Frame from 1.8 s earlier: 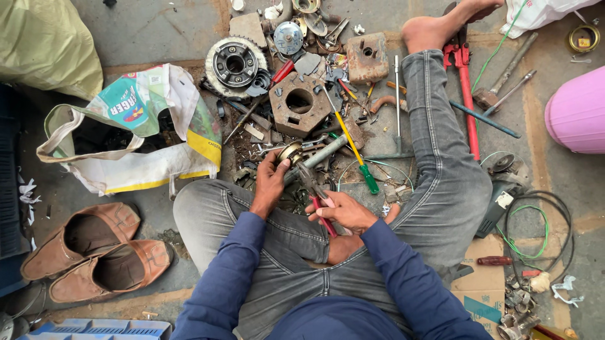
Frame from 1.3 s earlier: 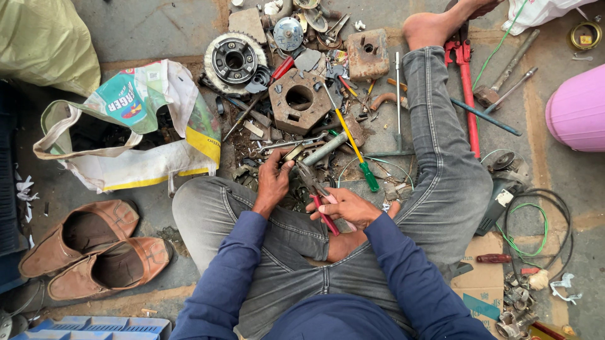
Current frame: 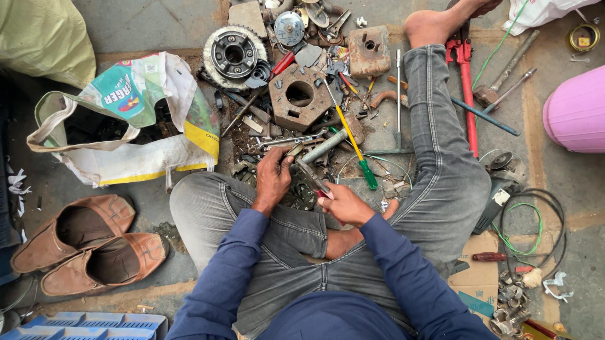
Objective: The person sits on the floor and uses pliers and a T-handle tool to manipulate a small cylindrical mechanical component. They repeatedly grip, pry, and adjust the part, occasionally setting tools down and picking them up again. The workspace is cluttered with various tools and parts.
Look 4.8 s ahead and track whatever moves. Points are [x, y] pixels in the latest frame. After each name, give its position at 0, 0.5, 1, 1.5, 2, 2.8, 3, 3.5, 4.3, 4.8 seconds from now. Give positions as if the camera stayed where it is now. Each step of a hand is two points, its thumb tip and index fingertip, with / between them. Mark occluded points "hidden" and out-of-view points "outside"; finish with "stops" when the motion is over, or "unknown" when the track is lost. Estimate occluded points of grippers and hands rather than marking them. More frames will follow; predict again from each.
round brass component: [292, 152] [312, 163] [320, 157] [324, 156] [336, 152] [338, 144] [340, 143] [345, 144] [348, 148] [355, 148]
red-handled pliers: [317, 183] [333, 190] [341, 199] [346, 181] [355, 192] [359, 186] [360, 183] [366, 175] [372, 175] [381, 175]
left hand: [292, 155]/[290, 147] [308, 166]/[306, 160] [315, 161]/[317, 156] [318, 160]/[317, 155] [330, 156]/[330, 150] [334, 149]/[335, 143] [334, 147]/[335, 143] [339, 150]/[340, 146] [341, 153]/[341, 150] [352, 153]/[353, 151]
right hand: [319, 201]/[317, 196] [342, 208]/[340, 185] [346, 207]/[335, 199] [361, 202]/[361, 171] [355, 203]/[345, 193] [364, 196]/[351, 185] [360, 195]/[350, 186] [371, 193]/[372, 166] [389, 198]/[388, 164] [380, 185]/[388, 168]

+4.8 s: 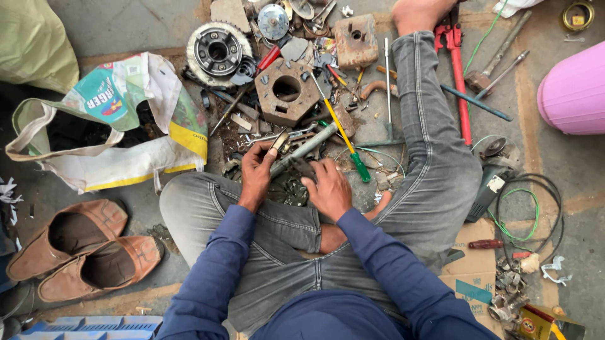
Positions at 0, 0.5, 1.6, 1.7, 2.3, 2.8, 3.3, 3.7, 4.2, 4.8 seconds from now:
round brass component: [279, 144] [284, 151] [278, 153] [278, 153] [277, 151] [275, 151] [273, 150] [270, 151] stops
red-handled pliers: [304, 170] [327, 184] stops
left hand: [275, 149]/[278, 147] [282, 153]/[280, 154] [276, 153]/[274, 156] [275, 154]/[274, 156] [273, 153]/[273, 151] [271, 155]/[270, 151] [270, 155]/[268, 151] [267, 155]/[266, 153] [265, 154]/[267, 149] [268, 155]/[269, 145]
right hand: [304, 180]/[312, 163] [287, 160]/[294, 160] [283, 160]/[290, 161] [283, 160]/[289, 163] [282, 160]/[287, 158] [280, 160]/[284, 157] [279, 159]/[281, 155] [275, 159]/[278, 157] [279, 155]/[283, 150] [278, 153]/[280, 152]

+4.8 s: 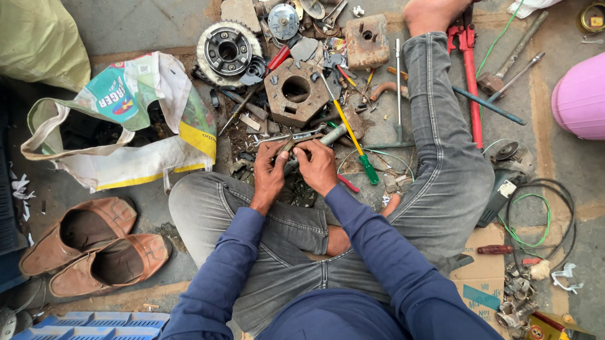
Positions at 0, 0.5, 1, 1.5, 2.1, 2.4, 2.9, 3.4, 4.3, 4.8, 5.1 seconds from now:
round brass component: [286, 148] [282, 146] [282, 147] [282, 148] [283, 148] [281, 148] [282, 150] [285, 147] [288, 155] [277, 157] [273, 159]
left hand: [287, 152]/[287, 142] [283, 151]/[282, 142] [281, 152]/[281, 143] [282, 152]/[282, 143] [282, 153]/[282, 143] [281, 152]/[281, 142] [283, 153]/[282, 143] [274, 149]/[281, 141] [284, 155]/[281, 138] [275, 150]/[276, 144] [273, 151]/[274, 143]
right hand: [296, 149]/[298, 149] [291, 149]/[293, 148] [289, 150]/[292, 148] [291, 151]/[293, 148] [291, 151]/[292, 147] [291, 150]/[293, 147] [290, 151]/[293, 150] [294, 148]/[295, 143] [303, 147]/[297, 142] [296, 153]/[295, 138] [329, 165]/[334, 149]

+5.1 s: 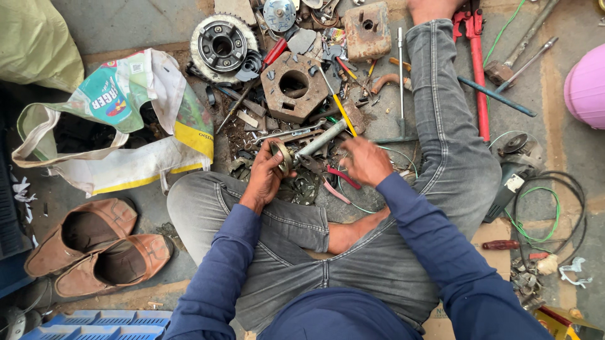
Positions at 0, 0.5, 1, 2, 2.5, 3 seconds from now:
round brass component: [282, 158] [278, 157] [287, 160] [302, 177] [303, 188] [288, 203]
red-handled pliers: [331, 177] [327, 167] [337, 173] [346, 180] [354, 199] [335, 219]
left hand: [282, 150]/[282, 142] [273, 150]/[277, 141] [285, 155]/[290, 146] [308, 176]/[307, 165] [308, 191]/[307, 177] [294, 204]/[293, 187]
right hand: [339, 162]/[343, 146] [331, 179]/[340, 169] [341, 185]/[335, 166] [357, 193]/[350, 184] [359, 208]/[348, 196] [350, 215]/[344, 199]

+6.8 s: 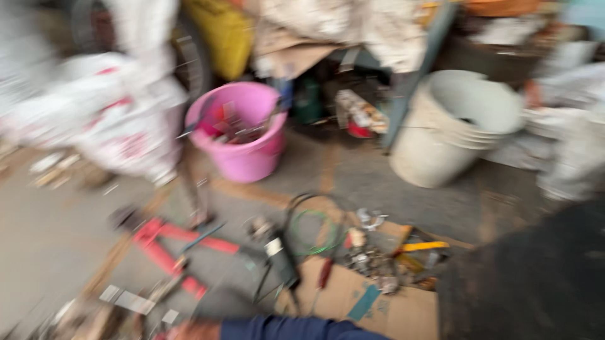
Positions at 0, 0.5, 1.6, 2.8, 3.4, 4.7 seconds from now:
left hand: [168, 315]/[168, 306] outside outside outside outside outside

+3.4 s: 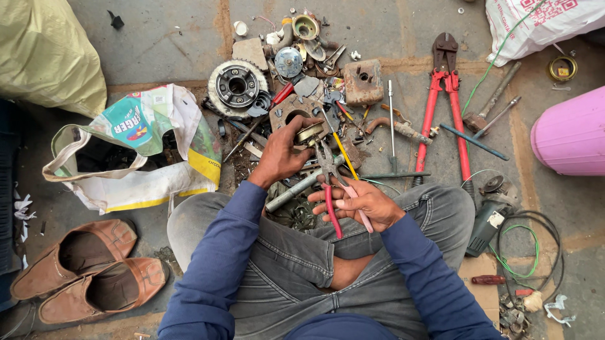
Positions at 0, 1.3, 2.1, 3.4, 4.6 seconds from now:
round brass component: [308, 133] [317, 138] [318, 142] [312, 145] [322, 147]
red-handled pliers: [334, 186] [338, 172] [346, 173] [338, 174] [335, 197]
left hand: [313, 151]/[316, 122] [305, 155]/[320, 126] [308, 157]/[320, 132] [305, 157]/[309, 138] [322, 162]/[319, 132]
right hand: [339, 201]/[319, 180] [340, 194]/[345, 167] [355, 201]/[358, 164] [350, 203]/[351, 164] [331, 153]/[334, 150]

